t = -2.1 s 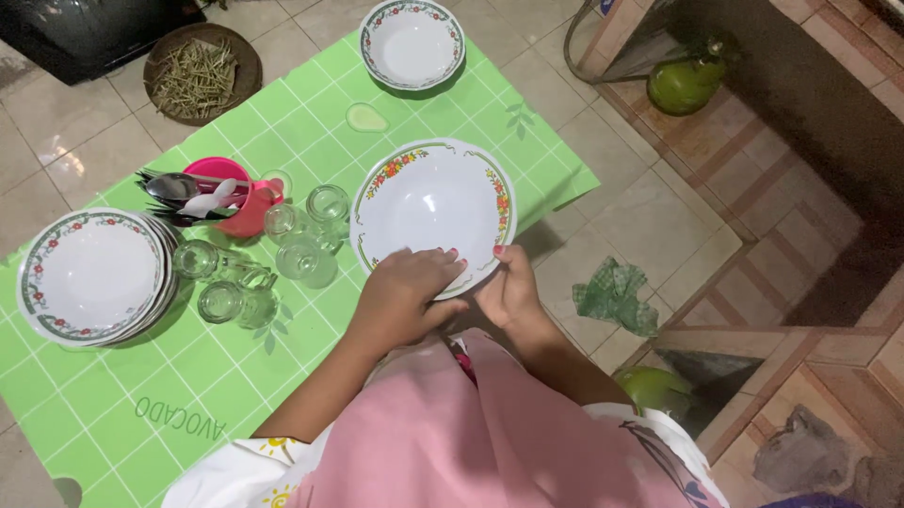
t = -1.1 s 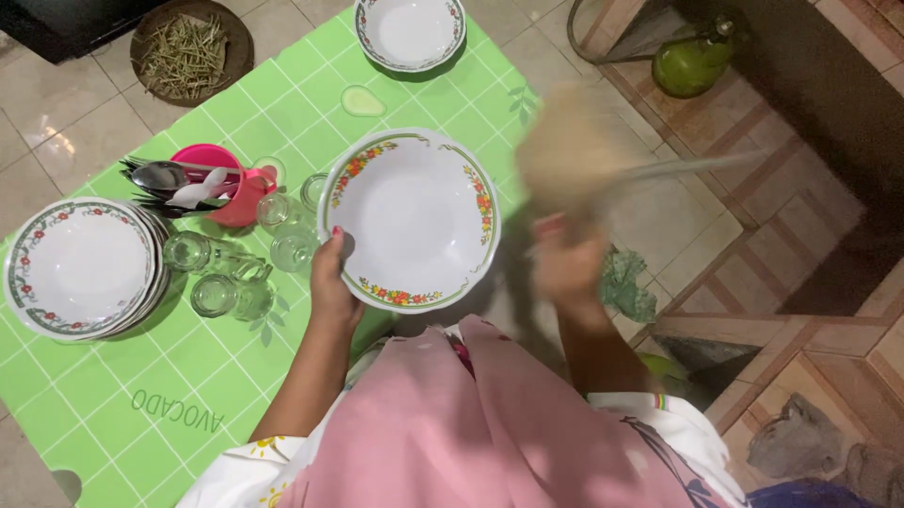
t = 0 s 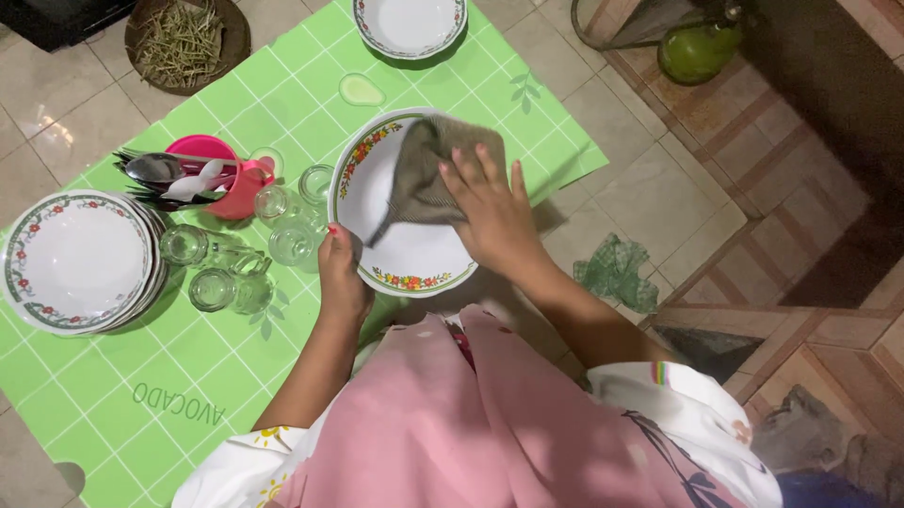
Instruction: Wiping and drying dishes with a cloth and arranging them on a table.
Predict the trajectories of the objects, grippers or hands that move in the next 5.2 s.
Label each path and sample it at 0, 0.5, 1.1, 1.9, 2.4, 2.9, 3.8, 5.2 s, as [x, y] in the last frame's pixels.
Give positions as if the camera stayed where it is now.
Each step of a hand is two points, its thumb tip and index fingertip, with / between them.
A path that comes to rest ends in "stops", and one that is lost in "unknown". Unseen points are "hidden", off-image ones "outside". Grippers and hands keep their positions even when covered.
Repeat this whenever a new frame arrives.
white bowl with orange flower rim: [410, 205] [407, 191] [333, 189] [506, 197] [571, 139] [548, 90] [537, 106] [533, 105]
brown cloth: [441, 172] [442, 268] [469, 200] [433, 194] stops
left hand: [330, 228]/[358, 244] [322, 225]/[344, 250] [246, 237]/[276, 202] [448, 201]/[458, 194] [514, 141]/[515, 145] [496, 122]/[496, 123] [494, 146]/[482, 141] [506, 167]/[480, 154]
right hand: [461, 222]/[444, 165] [438, 319]/[403, 277] [484, 168]/[485, 158] [563, 221]/[542, 208] [596, 190]/[589, 181] [585, 118]/[570, 119] [575, 123]/[563, 125] [578, 123]/[570, 124]

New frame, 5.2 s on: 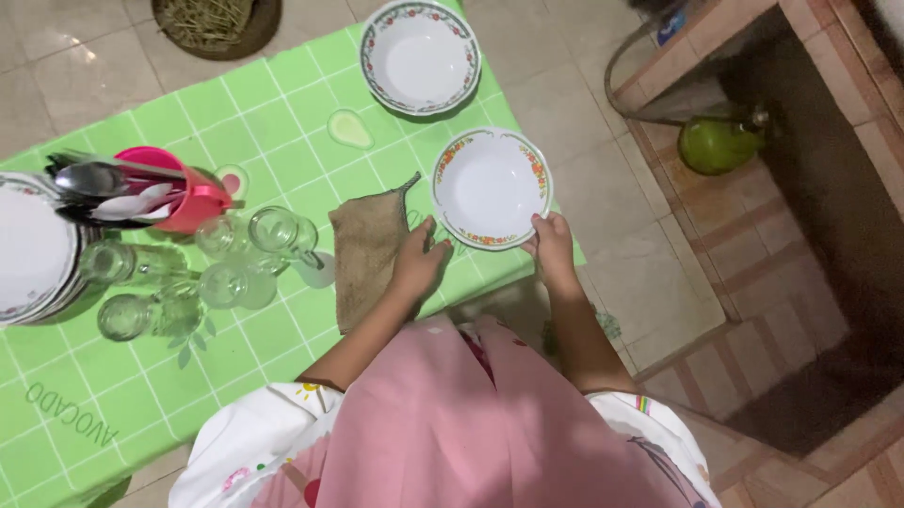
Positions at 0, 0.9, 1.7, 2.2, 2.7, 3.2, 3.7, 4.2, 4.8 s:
white bowl with green and red floral rim: [21, 247] [21, 247] [21, 247] [20, 241] [2, 259] outside [11, 385] [115, 311] [123, 312]
brown cloth: [369, 254] [369, 254] [369, 254] [369, 254] [369, 254] [369, 254] [369, 254] [363, 256] [414, 235]
left hand: [447, 242]/[429, 217] [373, 338]/[378, 322] [38, 316]/[48, 308] [39, 313]/[51, 306] [22, 331]/[47, 321] outside/[30, 346] outside [24, 379]/[52, 322] [32, 377]/[58, 325]
right hand: [537, 215]/[533, 210] [402, 320]/[394, 313] [34, 305]/outside [59, 296]/[54, 288] [37, 309]/[25, 302] [33, 320]/[7, 320] [70, 429]/[30, 438] [335, 248]/[346, 242] [423, 193]/[423, 190]

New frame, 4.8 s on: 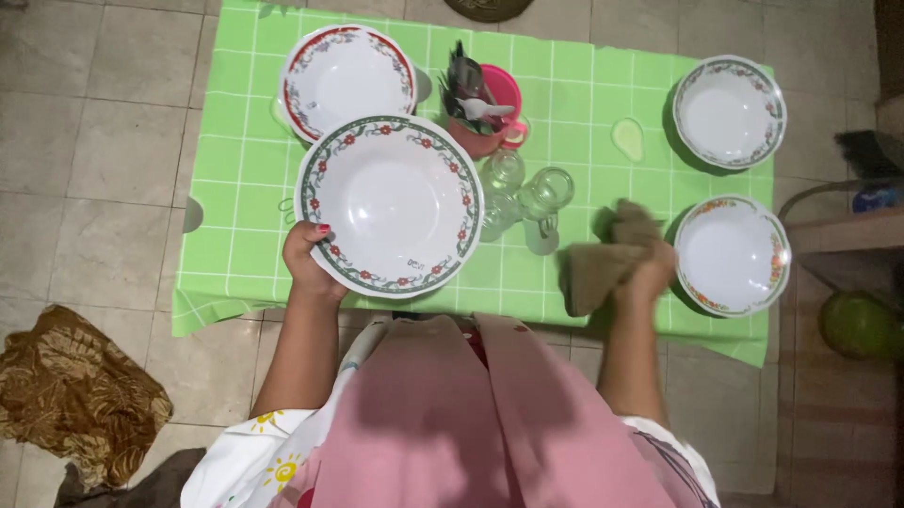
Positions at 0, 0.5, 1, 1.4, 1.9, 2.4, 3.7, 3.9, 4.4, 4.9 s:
white bowl with green and red floral rim: [390, 206] [414, 202] [380, 183] [387, 168] [420, 185] [408, 192] [405, 202] [405, 198] [421, 198] [407, 196]
brown cloth: [607, 262] [433, 236] [436, 205] [426, 236] [440, 208] [453, 183] [461, 220] [456, 220] [426, 228] [423, 237]
left hand: [321, 227]/[346, 191] [338, 202]/[372, 187] [320, 198]/[341, 163] [325, 199]/[342, 163] [358, 197]/[382, 155] [347, 200]/[367, 160] [321, 200]/[360, 181] [322, 203]/[362, 180] [334, 211]/[388, 190] [315, 213]/[354, 187]
right hand: [660, 236]/[651, 231] [440, 290]/[415, 234] [404, 302]/[413, 208] [391, 309]/[387, 236] [366, 285]/[376, 189] [398, 219]/[405, 154] [425, 253]/[410, 218] [435, 234]/[451, 206] [367, 298]/[373, 198] [383, 316]/[384, 217]

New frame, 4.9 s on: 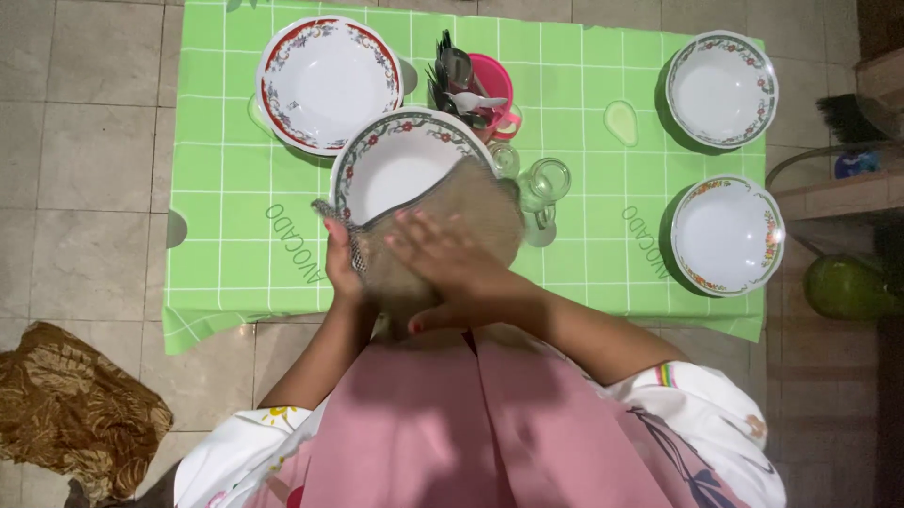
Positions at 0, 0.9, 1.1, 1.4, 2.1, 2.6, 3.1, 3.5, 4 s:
white bowl with green and red floral rim: [417, 198] [405, 174] [383, 183] [361, 177] [428, 191] [419, 193] [438, 202] [470, 201] [554, 196]
brown cloth: [438, 240] [413, 202] [423, 148] [381, 234] [426, 245] [440, 236] [472, 195] [480, 255] [643, 279]
left hand: [324, 221]/[359, 190] [299, 207]/[343, 163] [281, 212]/[321, 153] [258, 209]/[301, 170] [338, 197]/[390, 186] [331, 197]/[376, 167] [358, 209]/[392, 208] [400, 189]/[438, 181] [418, 187]/[458, 171]
right hand: [407, 325]/[399, 223] [359, 304]/[346, 190] [375, 246]/[372, 133] [389, 332]/[370, 222] [400, 321]/[397, 226] [433, 311]/[441, 213] [432, 265]/[465, 168] [484, 297]/[474, 254] [628, 275]/[613, 233]

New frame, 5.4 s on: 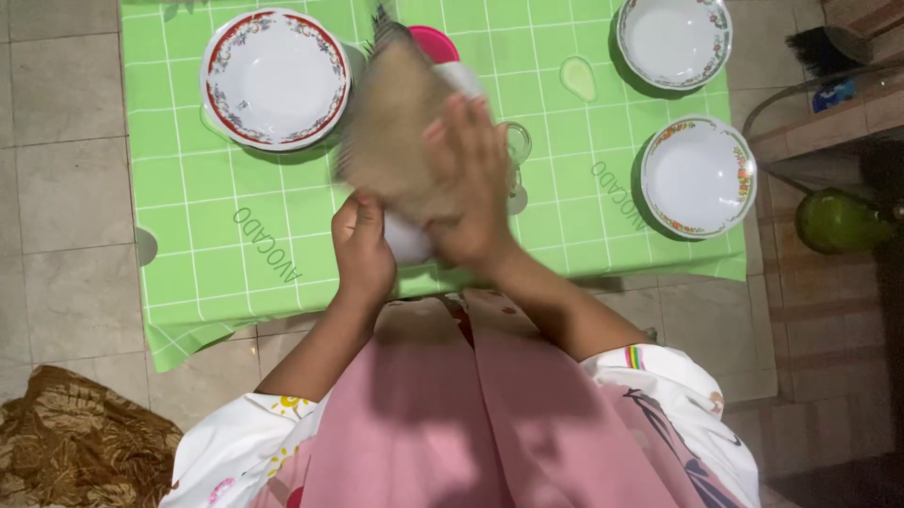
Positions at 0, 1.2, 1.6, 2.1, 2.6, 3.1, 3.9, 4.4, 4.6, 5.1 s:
white bowl with green and red floral rim: [421, 172] [412, 179] [391, 149] [397, 167] [388, 143] [420, 147] [437, 194] [409, 235] [399, 233] [418, 230]
brown cloth: [403, 130] [445, 115] [423, 199] [370, 84] [483, 143] [388, 208] [537, 201] [491, 189] [479, 181] [493, 217]
left hand: [365, 193]/[383, 224] [342, 185]/[382, 169] [273, 173]/[324, 134] [297, 179]/[338, 145] [262, 164]/[322, 123] [309, 206]/[331, 177] [351, 245]/[382, 227] [355, 218]/[366, 219] [335, 215]/[353, 218] [354, 231]/[366, 235]
right hand: [428, 183]/[450, 112] [448, 133]/[453, 74] [409, 257]/[443, 195] [367, 151]/[351, 93] [464, 219]/[503, 165] [349, 292]/[331, 225] [551, 140]/[519, 148] [488, 138]/[470, 139] [506, 170]/[486, 144] [495, 157]/[486, 177]

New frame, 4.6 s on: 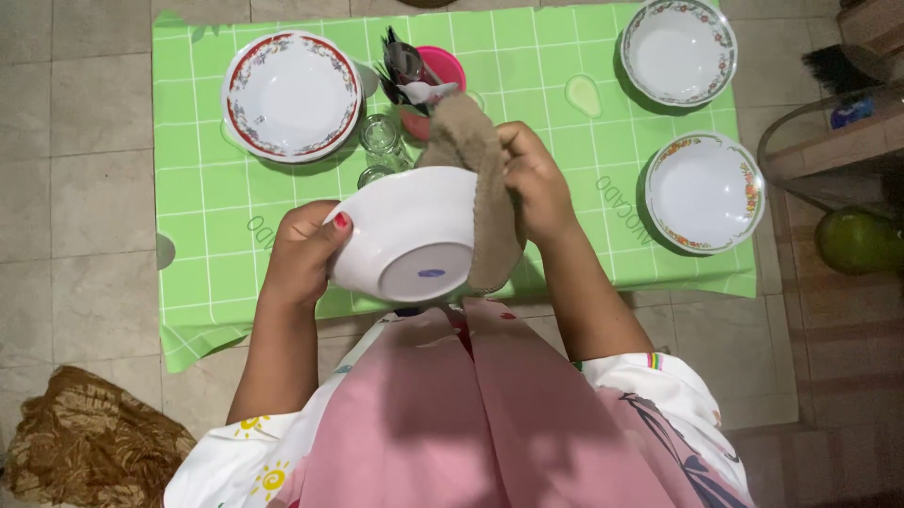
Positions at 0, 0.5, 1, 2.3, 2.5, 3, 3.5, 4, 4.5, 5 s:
white bowl with green and red floral rim: [404, 234] [422, 232] [430, 262] [446, 236] [447, 237] [448, 239] [453, 237] [454, 235] [450, 253] [440, 258]
brown cloth: [480, 183] [495, 218] [504, 243] [518, 221] [517, 213] [523, 222] [531, 223] [534, 222] [513, 218] [507, 235]
left hand: [343, 218]/[361, 221] [361, 232]/[374, 237] [380, 249]/[394, 236] [391, 214]/[384, 222] [399, 213]/[390, 232] [392, 225]/[389, 229] [384, 236]/[391, 246] [391, 238]/[397, 247] [404, 256]/[396, 264] [393, 255]/[394, 265]
right hand: [506, 172]/[487, 147] [494, 158]/[487, 179] [474, 203]/[499, 215] [536, 170]/[533, 197] [537, 167]/[530, 188] [524, 173]/[526, 198] [550, 173]/[540, 199] [565, 174]/[549, 202] [539, 194]/[539, 204] [511, 210]/[525, 216]

